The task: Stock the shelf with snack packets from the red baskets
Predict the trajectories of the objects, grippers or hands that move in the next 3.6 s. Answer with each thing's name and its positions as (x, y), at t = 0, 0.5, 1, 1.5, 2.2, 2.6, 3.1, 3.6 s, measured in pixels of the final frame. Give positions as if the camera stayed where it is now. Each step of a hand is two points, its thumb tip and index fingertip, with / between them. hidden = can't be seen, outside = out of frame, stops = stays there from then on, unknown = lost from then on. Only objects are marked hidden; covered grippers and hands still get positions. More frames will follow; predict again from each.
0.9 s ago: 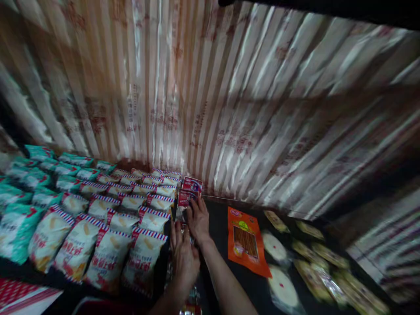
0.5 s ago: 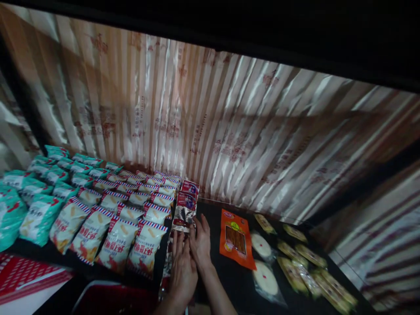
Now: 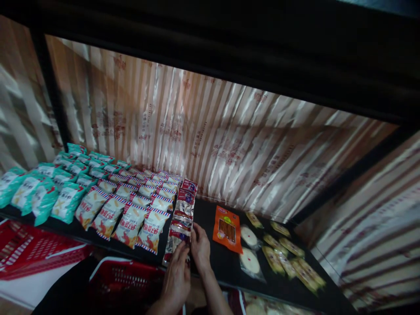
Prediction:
red and silver snack packet: (184, 207) (184, 207) (184, 206) (195, 215) (199, 199) (196, 192) (188, 195) (186, 193)
left hand: (182, 266)/(188, 248) (183, 246)/(187, 231) (182, 237)/(187, 227) (184, 225)/(180, 216) (192, 204)/(190, 197) (188, 211)/(190, 202) (190, 212)/(189, 203) (190, 213)/(189, 205)
right hand: (194, 230)/(191, 224) (195, 207)/(196, 207) (193, 203)/(192, 206) (204, 208)/(205, 212) (204, 195)/(205, 194) (200, 189)/(202, 187) (193, 189)/(195, 186) (192, 189)/(192, 186)

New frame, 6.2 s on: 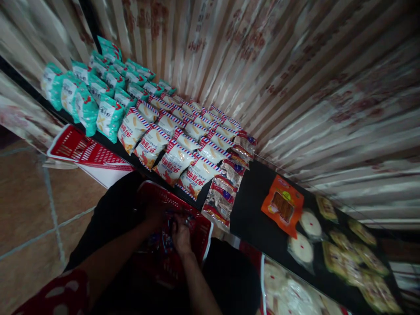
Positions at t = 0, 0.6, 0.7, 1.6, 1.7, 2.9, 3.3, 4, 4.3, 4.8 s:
red and silver snack packet: (168, 233) (167, 253) (170, 258) (239, 223) (241, 218) (238, 175) (237, 172) (237, 171) stops
left hand: (163, 210)/(168, 208) (178, 235)/(176, 236) (184, 237)/(187, 234) (222, 236)/(223, 209) (225, 230)/(226, 204) (226, 190)/(231, 181) (225, 189)/(229, 180) (226, 191)/(229, 179) (225, 192)/(228, 178) (228, 208)/(233, 194)
right hand: (177, 225)/(174, 215) (176, 240)/(170, 239) (181, 247)/(175, 250) (252, 246)/(241, 231) (254, 238)/(248, 223) (251, 183)/(251, 178) (246, 183)/(247, 176) (242, 183)/(244, 176) (242, 183)/(244, 177) (246, 200)/(245, 192)

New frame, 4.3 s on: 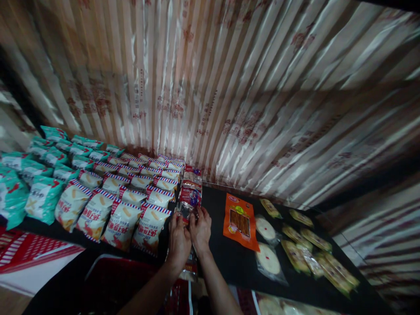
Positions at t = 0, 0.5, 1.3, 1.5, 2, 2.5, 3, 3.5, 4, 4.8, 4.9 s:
red and silver snack packet: hidden hidden outside outside outside outside outside outside (187, 251) (184, 239) (184, 239)
left hand: (183, 230)/(183, 214) (186, 248)/(188, 230) outside outside outside (124, 309)/(132, 297) outside outside (174, 257)/(176, 238) (173, 247)/(177, 230) (174, 248)/(177, 230)
right hand: (194, 214)/(196, 207) (198, 231)/(198, 222) outside outside/(135, 303) (140, 311)/(136, 292) (141, 301)/(136, 299) outside outside/(190, 304) (200, 249)/(204, 233) (195, 234)/(195, 225) (195, 233)/(195, 225)

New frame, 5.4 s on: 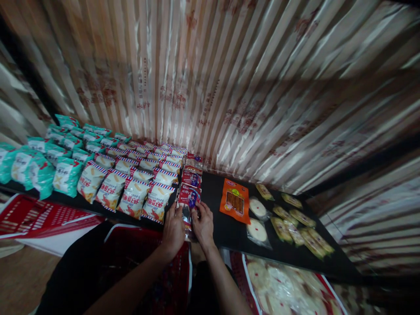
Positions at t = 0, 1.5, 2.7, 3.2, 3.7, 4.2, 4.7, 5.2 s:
red and silver snack packet: hidden (160, 265) (157, 295) (181, 259) (195, 224) (188, 210) (185, 210) (184, 210)
left hand: (179, 220)/(182, 205) (150, 262)/(154, 247) (153, 288)/(150, 288) (165, 275)/(162, 277) (176, 243)/(181, 225) (173, 226)/(177, 214) (171, 226)/(175, 217) (173, 230)/(174, 218)
right hand: (195, 210)/(195, 204) (172, 253)/(176, 250) (179, 276)/(176, 270) (186, 282)/(187, 271) (202, 235)/(205, 228) (197, 213)/(203, 204) (196, 215)/(195, 210) (193, 216)/(195, 210)

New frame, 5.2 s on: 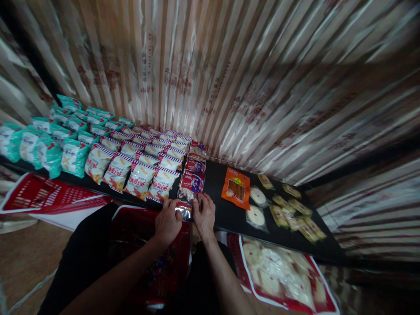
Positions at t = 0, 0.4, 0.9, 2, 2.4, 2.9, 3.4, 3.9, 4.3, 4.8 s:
red and silver snack packet: hidden hidden (154, 256) (151, 247) (151, 249) (170, 236) (195, 221) (207, 188) (204, 162) (199, 158)
left hand: (178, 211)/(179, 201) (171, 230)/(179, 223) (146, 258)/(151, 255) (146, 232)/(142, 222) (147, 239)/(142, 232) (164, 247)/(162, 247) (187, 221)/(184, 224) (195, 192)/(194, 179) (197, 170)/(199, 166) (198, 169)/(197, 163)
right hand: (197, 200)/(198, 195) (202, 219)/(201, 209) (159, 256)/(157, 250) (161, 233)/(156, 234) (163, 241)/(162, 242) (184, 236)/(187, 228) (207, 223)/(208, 216) (217, 188)/(219, 184) (213, 162)/(214, 161) (208, 159)/(208, 157)

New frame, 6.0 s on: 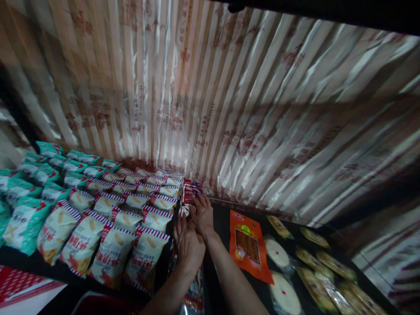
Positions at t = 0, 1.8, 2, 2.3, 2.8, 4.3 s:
red and silver snack packet: hidden outside outside outside outside (209, 236)
left hand: (192, 235)/(191, 219) outside unknown
right hand: (192, 205)/(192, 198) outside outside outside outside (217, 246)/(224, 231)

